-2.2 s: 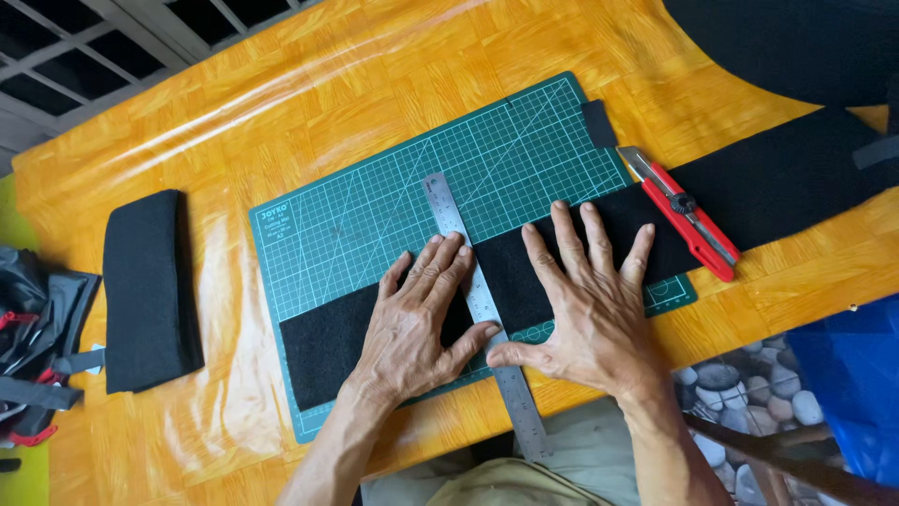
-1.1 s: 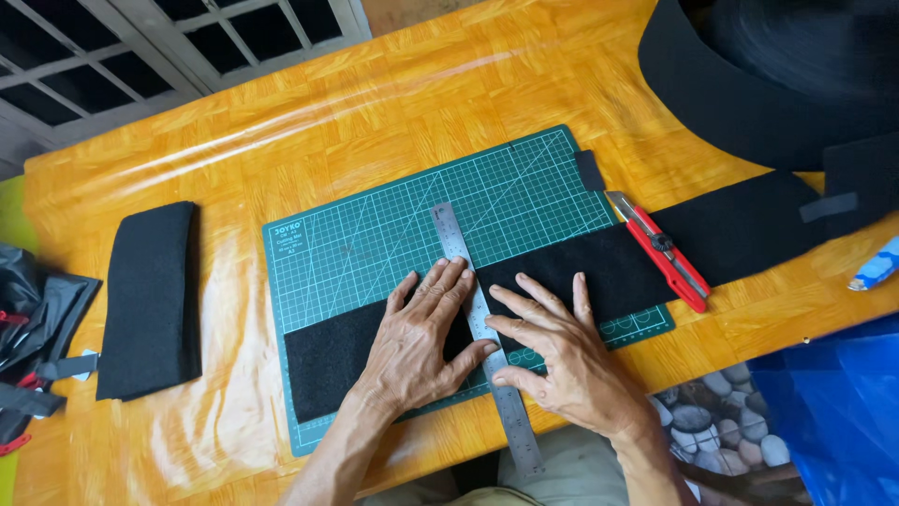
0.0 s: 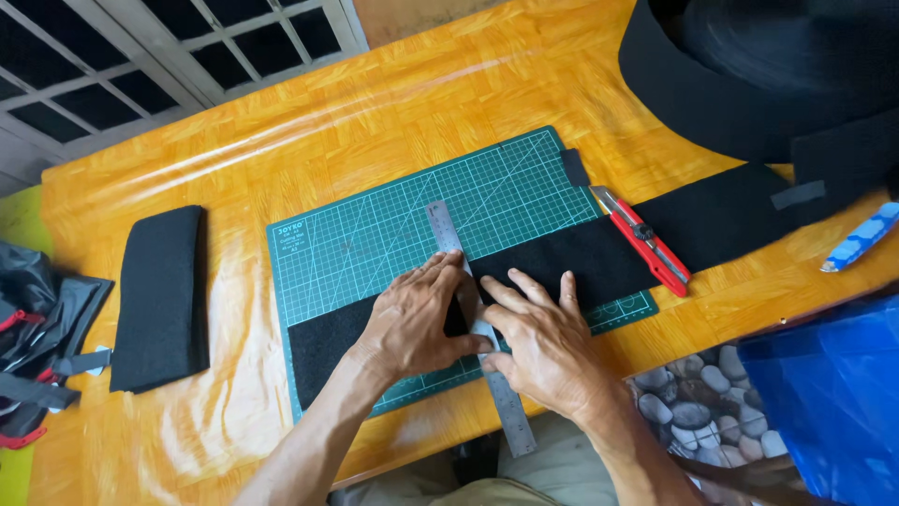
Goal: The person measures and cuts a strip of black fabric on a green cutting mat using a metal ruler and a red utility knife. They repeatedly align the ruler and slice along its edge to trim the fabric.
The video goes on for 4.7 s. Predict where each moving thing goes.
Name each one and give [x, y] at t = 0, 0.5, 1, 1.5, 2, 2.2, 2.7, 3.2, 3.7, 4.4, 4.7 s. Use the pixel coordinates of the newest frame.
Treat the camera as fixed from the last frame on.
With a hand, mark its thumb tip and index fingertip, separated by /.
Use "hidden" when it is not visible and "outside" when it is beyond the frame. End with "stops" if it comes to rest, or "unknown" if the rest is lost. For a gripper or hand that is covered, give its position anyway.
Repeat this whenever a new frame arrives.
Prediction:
right hand: [488, 364]/[473, 315] [545, 334]/[547, 298] [554, 330]/[557, 312] [470, 472]/[500, 403] [488, 452]/[510, 414] [488, 451]/[512, 417] [486, 452]/[513, 418] [489, 450]/[511, 415] [490, 447]/[513, 417] [493, 445]/[512, 416] [490, 481]/[507, 410]

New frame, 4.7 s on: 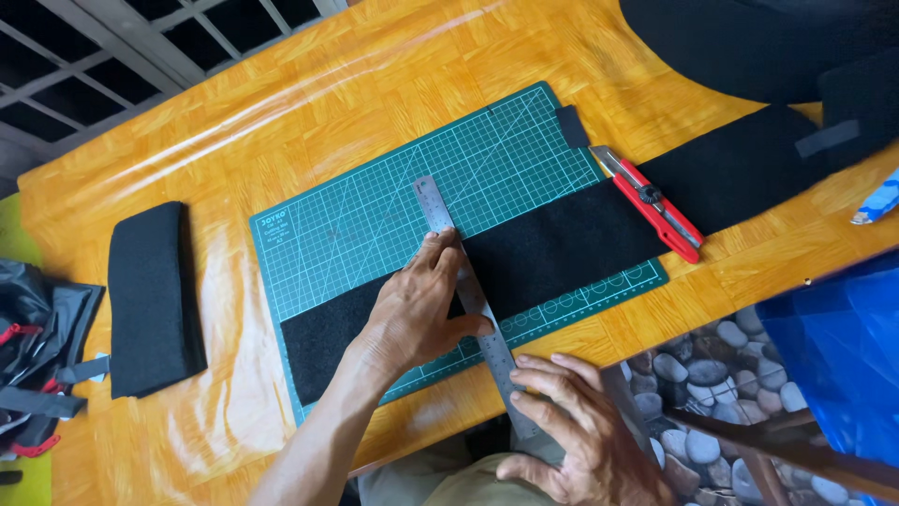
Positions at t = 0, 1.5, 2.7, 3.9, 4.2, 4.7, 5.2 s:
red utility knife: [650, 204] [650, 204] [650, 204] [577, 262] [503, 269] [480, 264] [473, 270]
left hand: [488, 333]/[456, 270] [478, 330]/[467, 269] [483, 319]/[459, 260] [490, 326]/[464, 270] [486, 319]/[462, 262] [479, 316]/[467, 259] [471, 314]/[463, 262]
right hand: [494, 475]/[510, 398] [508, 345]/[488, 309] [502, 344]/[488, 311] [567, 288]/[581, 255] [502, 304]/[507, 247] [482, 301]/[484, 246] [488, 310]/[479, 256]

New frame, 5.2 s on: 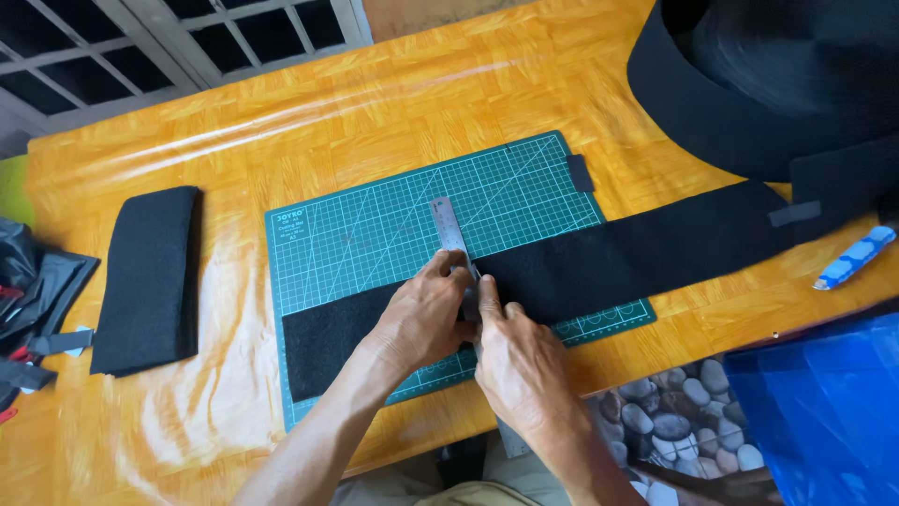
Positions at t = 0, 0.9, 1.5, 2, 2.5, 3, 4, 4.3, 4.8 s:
red utility knife: [479, 288] [498, 355] [515, 296] [476, 286] [487, 317] [499, 349] [477, 279] hidden hidden
right hand: [490, 327]/[486, 276] [503, 407]/[505, 345] [514, 331]/[521, 265] [482, 318]/[481, 263] [496, 334]/[485, 280] [509, 406]/[507, 342] [484, 312]/[483, 260] [483, 321]/[477, 263] [499, 355]/[490, 301]

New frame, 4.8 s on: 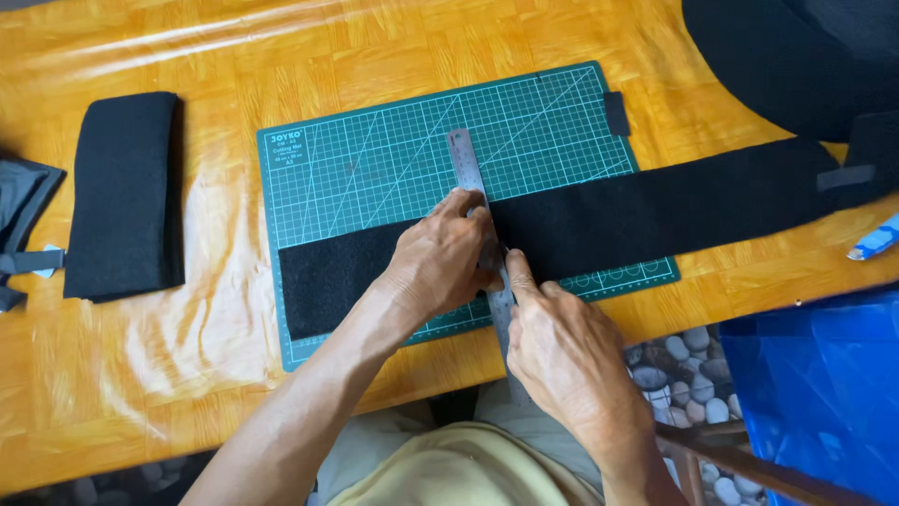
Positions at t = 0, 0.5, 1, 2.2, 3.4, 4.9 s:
red utility knife: hidden hidden [515, 221] [520, 305] hidden [598, 248]
right hand: [519, 308]/[513, 249] [532, 377]/[531, 304] [513, 267]/[521, 203] [531, 362]/[528, 295] [513, 286]/[502, 228] [574, 280]/[615, 220]

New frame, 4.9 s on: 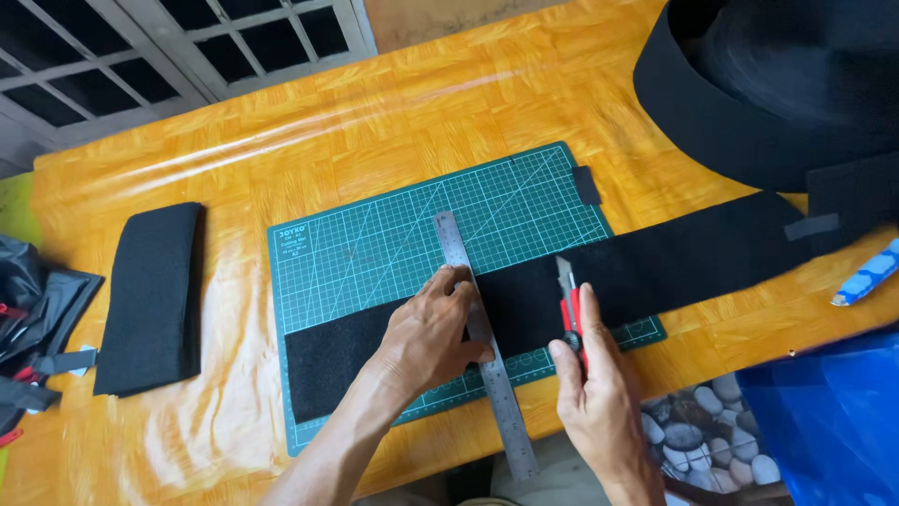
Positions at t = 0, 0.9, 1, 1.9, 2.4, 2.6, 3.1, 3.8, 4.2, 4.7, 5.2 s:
red utility knife: [573, 316] [585, 336] [593, 340] [486, 288] [476, 289] [482, 308] [498, 361] [525, 404] [496, 353] [483, 346] [502, 376]
left hand: [488, 358]/[473, 304] [492, 364]/[474, 304] [493, 363]/[473, 300] [489, 364]/[474, 278] [488, 360]/[480, 285] [485, 362]/[474, 286] [494, 364]/[479, 296] stops
right hand: [554, 349]/[585, 288] [583, 353]/[582, 308] [586, 360]/[592, 323] [491, 329]/[495, 276] [486, 337]/[485, 279] [491, 355]/[487, 295] [512, 422]/[508, 353] [521, 435]/[521, 357] [494, 385]/[496, 327] [488, 387]/[489, 328] [514, 437]/[506, 368]

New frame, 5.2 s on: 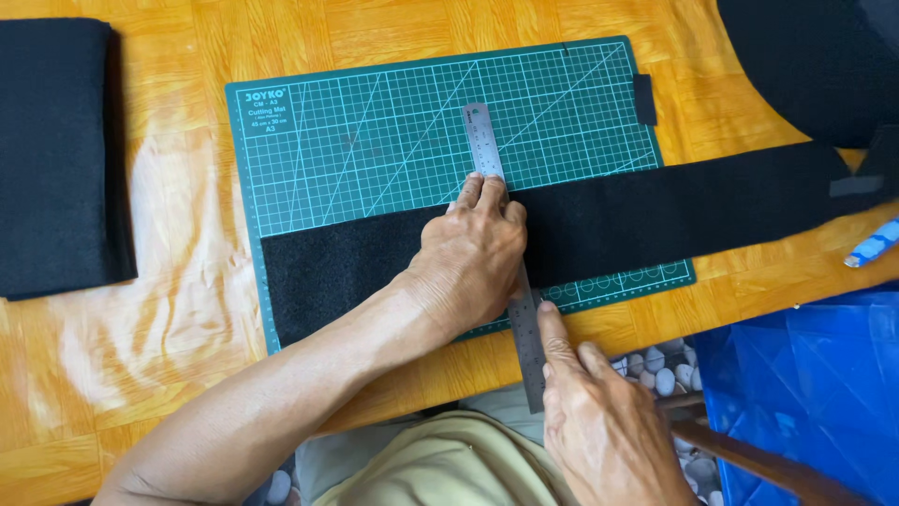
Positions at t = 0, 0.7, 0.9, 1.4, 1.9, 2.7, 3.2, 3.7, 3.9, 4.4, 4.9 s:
red utility knife: [539, 309] [562, 320] [553, 317] [535, 291] [550, 329] [546, 296] [540, 294] [533, 288] [535, 296] [564, 337] [539, 301]
left hand: [522, 293]/[510, 212] [515, 263]/[514, 226] [511, 262]/[512, 225] [513, 272]/[515, 218] [507, 270]/[507, 232] [512, 273]/[511, 225] [513, 271]/[511, 226] [509, 277]/[512, 223] [511, 277]/[513, 222] [511, 266]/[512, 222] [514, 268]/[511, 225]
right hand: [549, 376]/[544, 302] [558, 354]/[559, 280] [549, 350]/[550, 279] [546, 360]/[540, 282] [558, 388]/[553, 308] [554, 360]/[552, 278] [545, 349]/[543, 276] [546, 360]/[539, 282] [545, 371]/[540, 291] [563, 380]/[565, 299] [544, 362]/[544, 290]

